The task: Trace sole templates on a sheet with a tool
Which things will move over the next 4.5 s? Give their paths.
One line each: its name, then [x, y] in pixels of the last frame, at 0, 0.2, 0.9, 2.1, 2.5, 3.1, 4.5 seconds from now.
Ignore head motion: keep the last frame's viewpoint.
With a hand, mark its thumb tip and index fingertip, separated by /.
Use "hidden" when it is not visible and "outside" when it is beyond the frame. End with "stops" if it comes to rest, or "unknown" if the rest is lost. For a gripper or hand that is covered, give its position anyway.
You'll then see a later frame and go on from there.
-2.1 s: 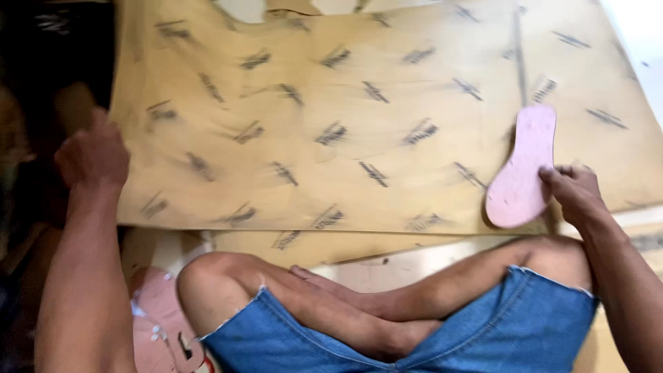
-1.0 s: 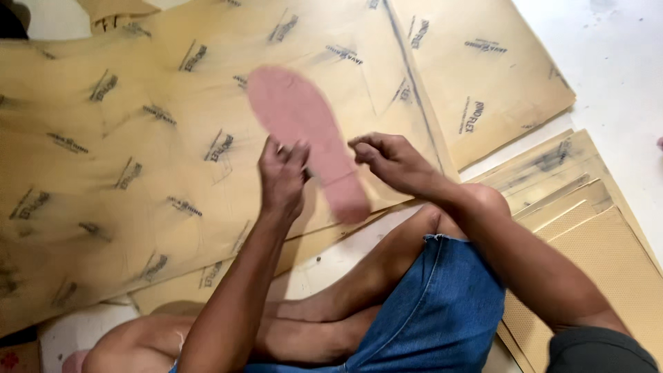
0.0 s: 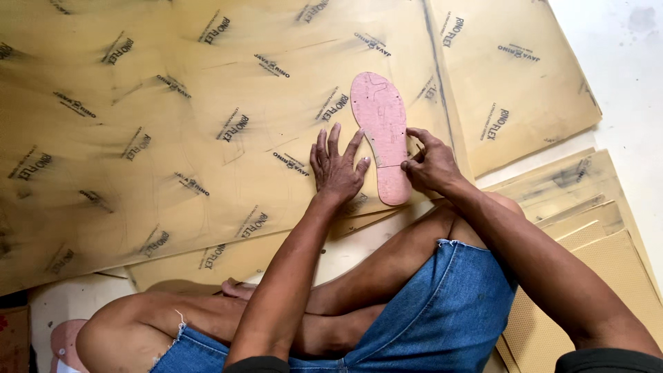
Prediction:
pink sole template: [382, 135] [382, 135] [380, 133] [368, 153] [309, 223] [312, 215] [312, 213]
left hand: [368, 159]/[361, 132] [362, 157]/[361, 133] [373, 162]/[359, 133] [134, 234]/[125, 254] [161, 251]/[145, 223] [71, 225]/[24, 214] [216, 205]/[208, 182]
right hand: [404, 164]/[406, 131] [404, 164]/[405, 131] [400, 162]/[401, 130] [384, 176]/[382, 181] [325, 242]/[334, 251] [328, 237]/[341, 245] [328, 237]/[339, 240]

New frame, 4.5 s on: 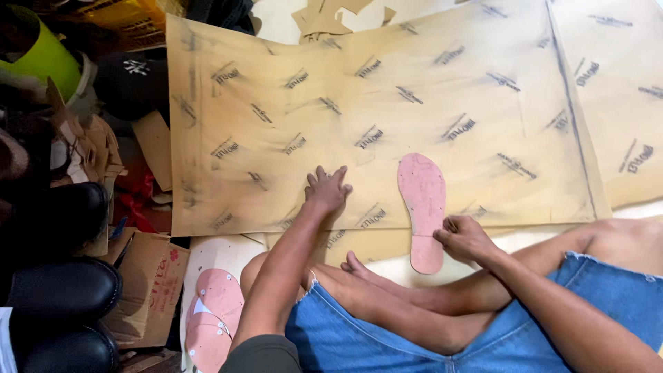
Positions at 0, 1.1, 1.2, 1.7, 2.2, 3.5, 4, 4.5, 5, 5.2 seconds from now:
pink sole template: [424, 210] [547, 121] [523, 144] [503, 152] [504, 152] [502, 149] [504, 152] stops
thin tracing tool: hidden hidden hidden [536, 170] [538, 171] [576, 145] [505, 191] [493, 95] [532, 196] [525, 212]
left hand: [349, 186]/[343, 169] [447, 181]/[439, 160] [474, 177]/[464, 154] [494, 170]/[483, 144] [483, 166]/[483, 145] [543, 196]/[541, 180] [547, 205]/[537, 206] [509, 184]/[507, 130] [514, 183]/[508, 129] [515, 183]/[509, 130]
right hand: [437, 235]/[446, 240] [563, 159]/[565, 157] [548, 174]/[547, 169] [524, 178]/[528, 154] [524, 181]/[529, 155] [592, 124]/[574, 140] [506, 175]/[509, 182] [499, 86]/[493, 95] [537, 203]/[535, 208] [525, 214]/[526, 217]

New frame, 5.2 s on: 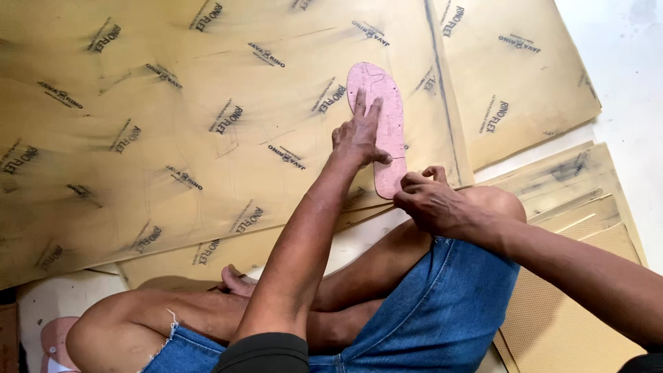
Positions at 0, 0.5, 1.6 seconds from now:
thin tracing tool: [399, 197] [383, 185] [357, 119]
left hand: [389, 162]/[380, 100] [388, 162]/[379, 100] [389, 155]/[376, 133]
right hand: [399, 199]/[400, 201] [388, 187]/[388, 189] [359, 108]/[361, 112]

